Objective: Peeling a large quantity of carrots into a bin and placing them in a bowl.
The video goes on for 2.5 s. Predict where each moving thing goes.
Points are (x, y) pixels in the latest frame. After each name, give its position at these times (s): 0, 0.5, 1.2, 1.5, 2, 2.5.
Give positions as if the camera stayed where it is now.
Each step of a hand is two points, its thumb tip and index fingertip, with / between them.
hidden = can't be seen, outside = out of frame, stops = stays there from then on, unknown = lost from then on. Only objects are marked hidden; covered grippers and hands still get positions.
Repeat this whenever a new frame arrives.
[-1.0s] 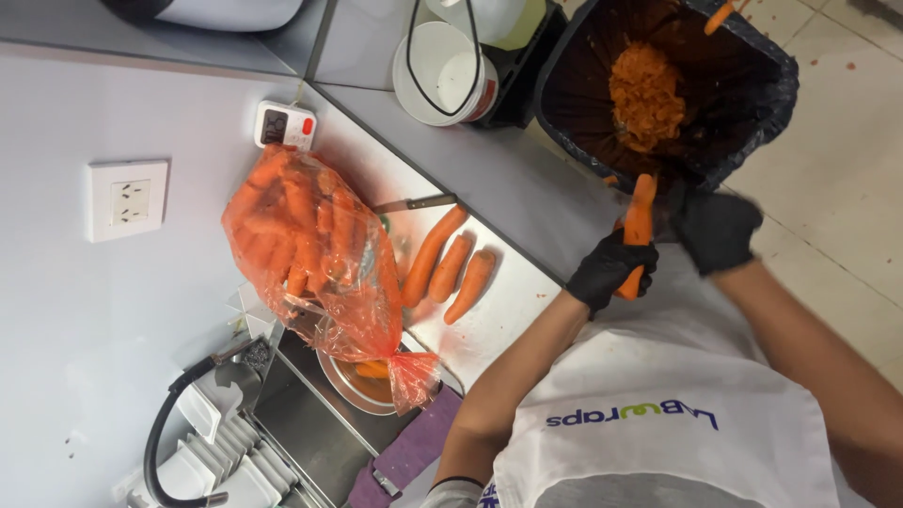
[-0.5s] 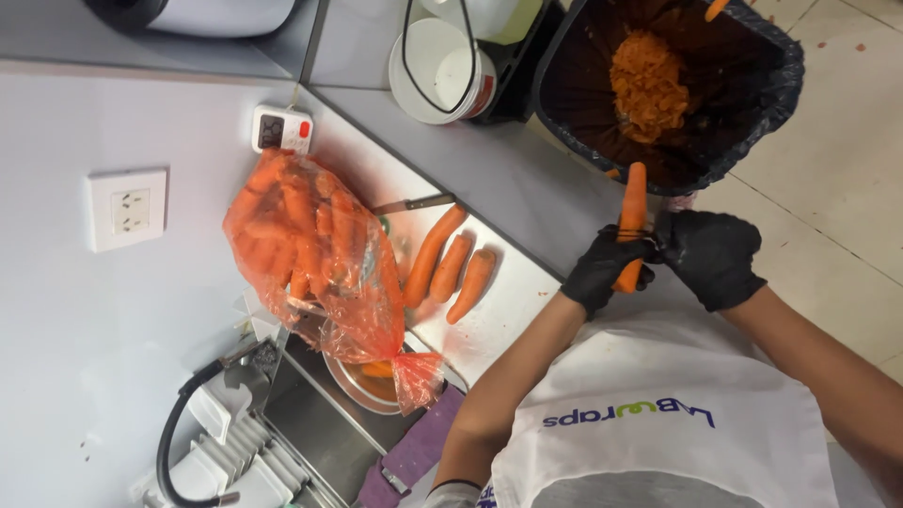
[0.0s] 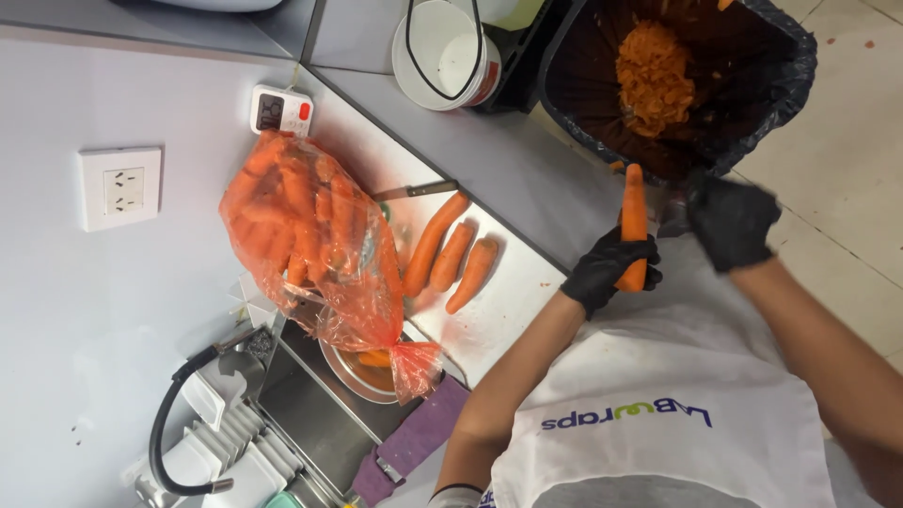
metal vegetable peeler: (677, 206) (695, 158) (687, 187) (676, 188) (667, 209) (650, 224)
right hand: (696, 182)/(709, 203) (708, 154)/(727, 179) (708, 172)/(719, 193) (681, 180)/(698, 195) (678, 192)/(696, 216) (677, 191)/(697, 217)

